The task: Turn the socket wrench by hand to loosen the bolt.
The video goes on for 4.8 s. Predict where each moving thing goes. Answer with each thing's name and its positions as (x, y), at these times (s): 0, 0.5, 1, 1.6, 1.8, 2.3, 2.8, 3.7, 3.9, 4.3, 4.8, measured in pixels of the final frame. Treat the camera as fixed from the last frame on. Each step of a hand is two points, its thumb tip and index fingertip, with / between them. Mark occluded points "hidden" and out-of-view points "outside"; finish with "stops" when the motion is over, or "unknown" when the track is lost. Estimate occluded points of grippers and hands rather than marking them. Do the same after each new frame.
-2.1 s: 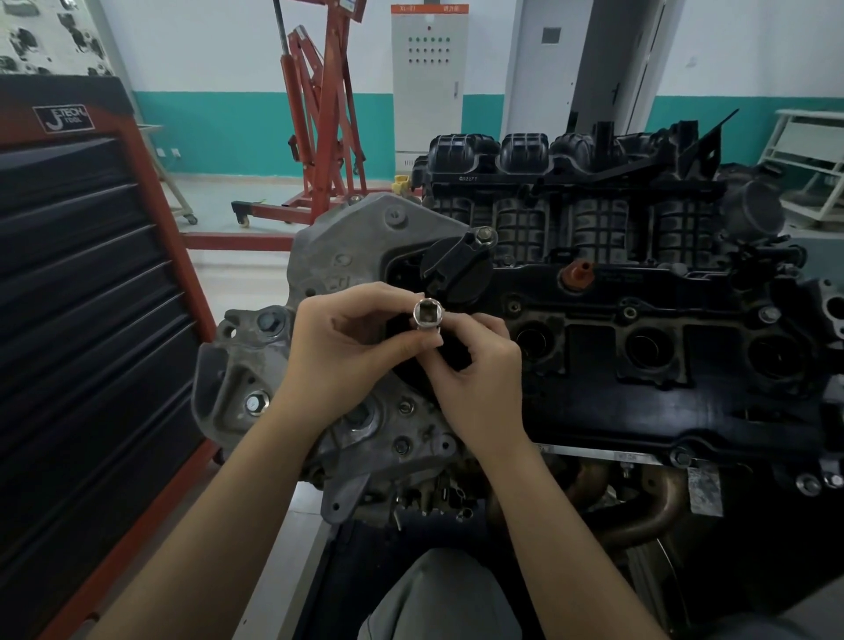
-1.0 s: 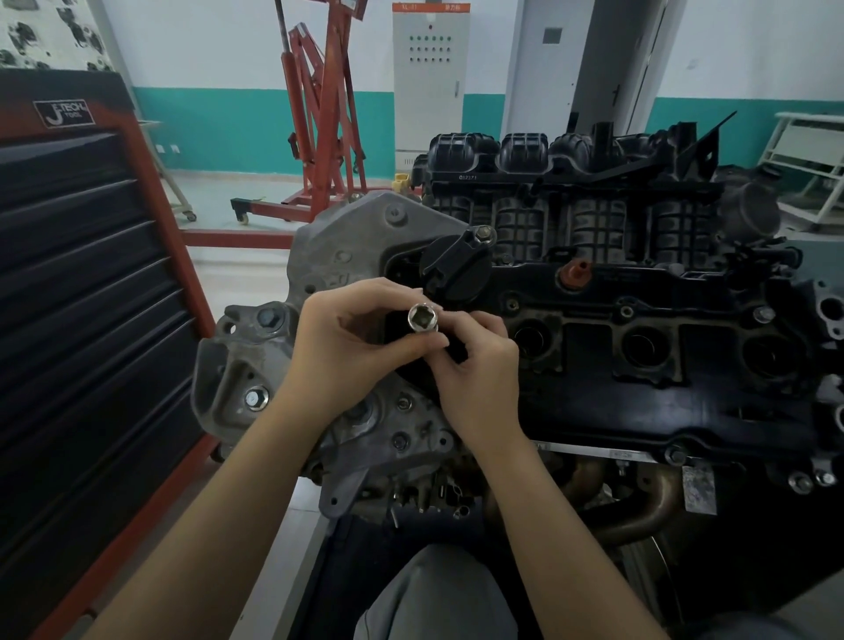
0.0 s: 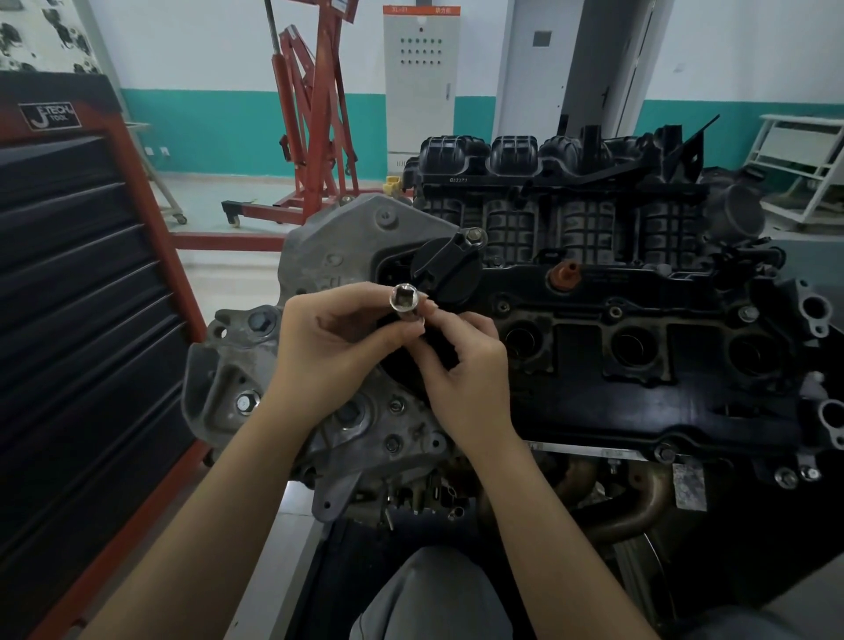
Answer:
chrome socket wrench extension: (405, 301) (410, 312) (409, 323) (409, 319) (404, 326) (398, 315) (418, 323) (395, 318) (398, 308) (418, 310) (420, 316)
left hand: (420, 328)/(421, 289) (424, 335)/(430, 296) (432, 340)/(428, 302) (422, 338)/(427, 295) (432, 341)/(424, 302) (425, 335)/(426, 305) (429, 340)/(431, 297) (425, 328)/(419, 286) (423, 325)/(413, 279) (432, 327)/(422, 289) (436, 324)/(439, 284)
right hand: (411, 333)/(411, 308) (414, 335)/(411, 315) (409, 337)/(411, 322) (412, 336)/(411, 310) (408, 337)/(412, 319) (409, 335)/(410, 316) (415, 330)/(410, 308) (403, 332)/(395, 307) (403, 336)/(392, 302) (412, 329)/(404, 301) (414, 332)/(401, 318)

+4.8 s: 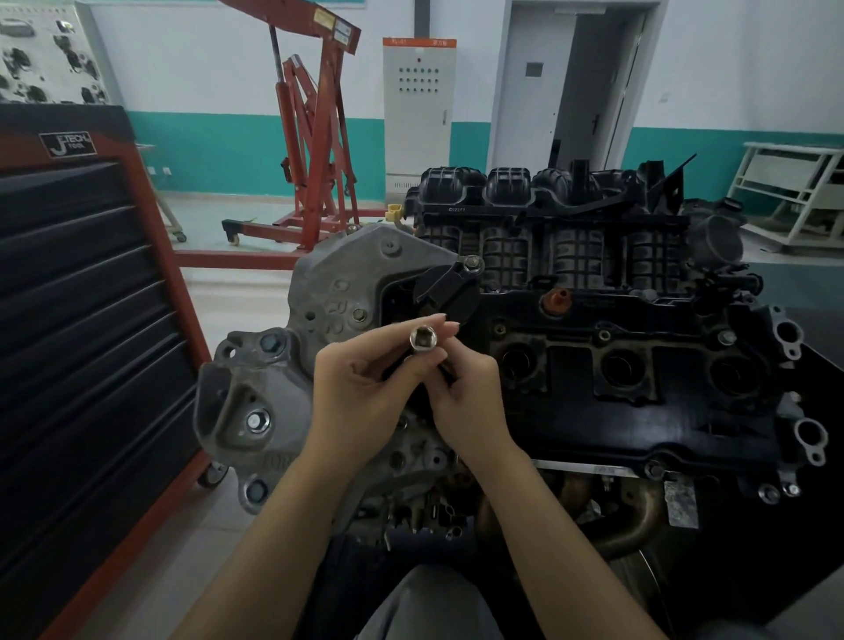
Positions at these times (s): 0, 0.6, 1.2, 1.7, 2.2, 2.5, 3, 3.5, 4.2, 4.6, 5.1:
chrome socket wrench extension: (423, 339) (419, 340) (416, 346) (420, 345) (412, 347) (420, 348) (412, 348) (419, 345) (414, 355) stops
left hand: (439, 348)/(442, 311) (440, 346)/(433, 310) (431, 356)/(440, 318) (440, 359)/(435, 319) (440, 349)/(429, 313) (446, 361)/(442, 322) (445, 359)/(439, 329) (437, 356)/(436, 321) (447, 361)/(438, 333) (443, 360)/(438, 324) (438, 357)/(432, 331)

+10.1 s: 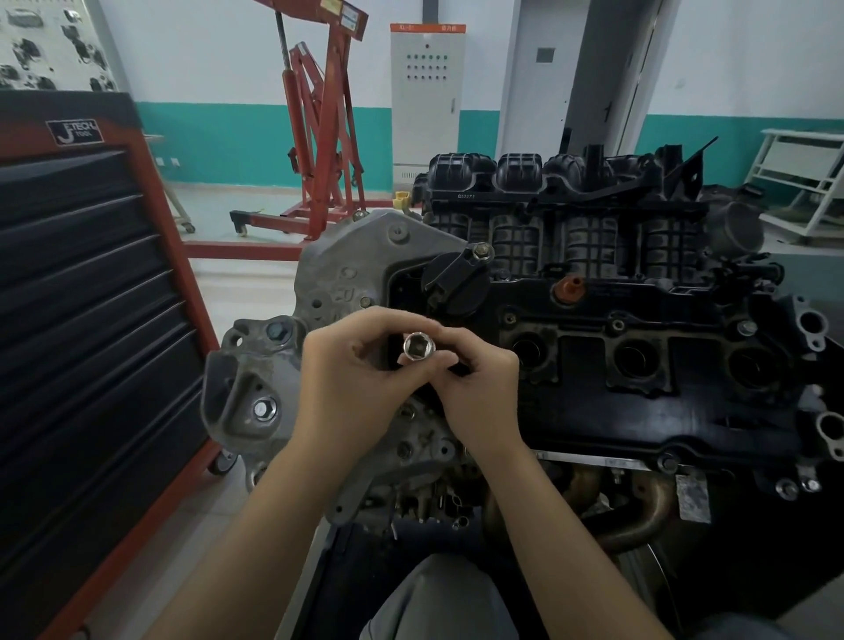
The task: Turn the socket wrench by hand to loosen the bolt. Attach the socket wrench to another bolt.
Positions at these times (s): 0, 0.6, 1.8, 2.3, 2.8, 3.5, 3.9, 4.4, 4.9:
chrome socket wrench extension: (418, 347) (430, 343) (419, 315) hidden hidden hidden hidden hidden hidden
left hand: (447, 354)/(439, 327) (440, 352)/(448, 324) (440, 332)/(447, 310) unknown

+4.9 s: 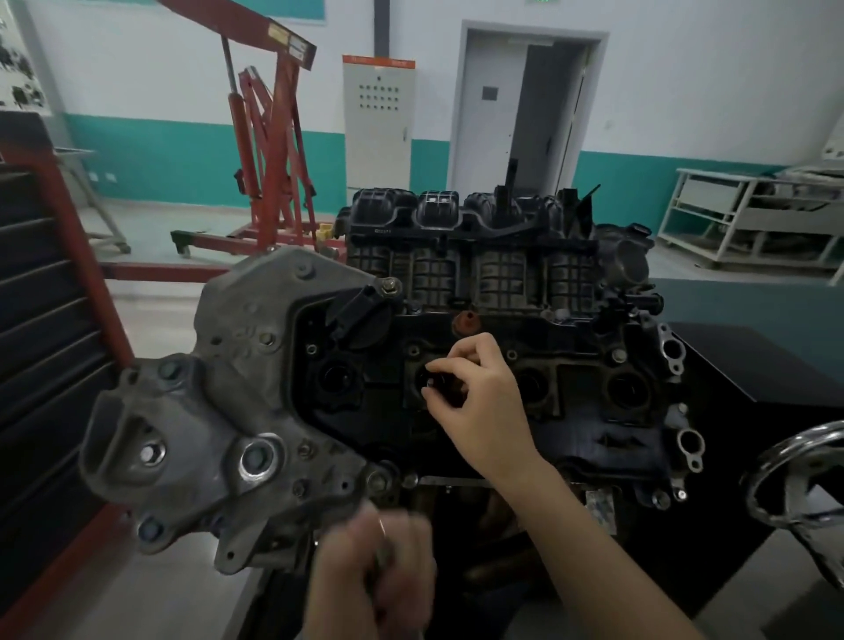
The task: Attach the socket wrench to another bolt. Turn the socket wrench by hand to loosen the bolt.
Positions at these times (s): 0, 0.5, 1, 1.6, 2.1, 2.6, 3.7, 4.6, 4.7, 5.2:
chrome socket wrench extension: hidden (382, 317) (431, 350) (451, 354) (447, 349) (446, 361) (437, 366) (439, 371) (441, 368) (445, 373)

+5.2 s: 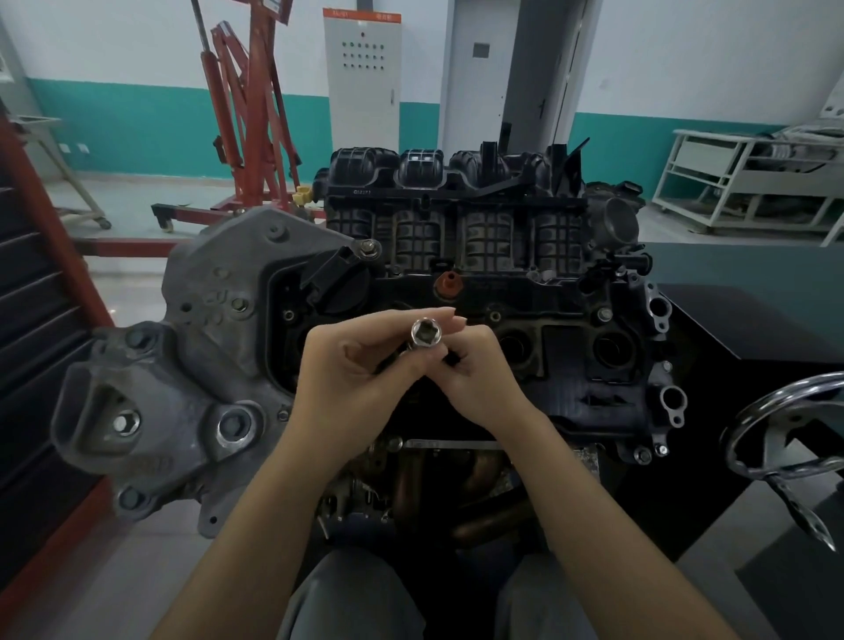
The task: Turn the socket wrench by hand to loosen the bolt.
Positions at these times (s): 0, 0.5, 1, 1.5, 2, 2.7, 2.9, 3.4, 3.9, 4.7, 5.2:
chrome socket wrench extension: (425, 334) (410, 337) (436, 337) (432, 333) (444, 343) (429, 344) (434, 346) (423, 347) (433, 339) (447, 333) (436, 335)
left hand: (439, 346)/(452, 310) (449, 348)/(449, 313) (449, 346)/(451, 317) (446, 348)/(451, 314) (446, 354)/(460, 322) (449, 353)/(450, 316) (449, 360)/(459, 319) (450, 362)/(447, 326) (449, 351)/(441, 315) (454, 348)/(453, 315) (445, 345)/(448, 313)

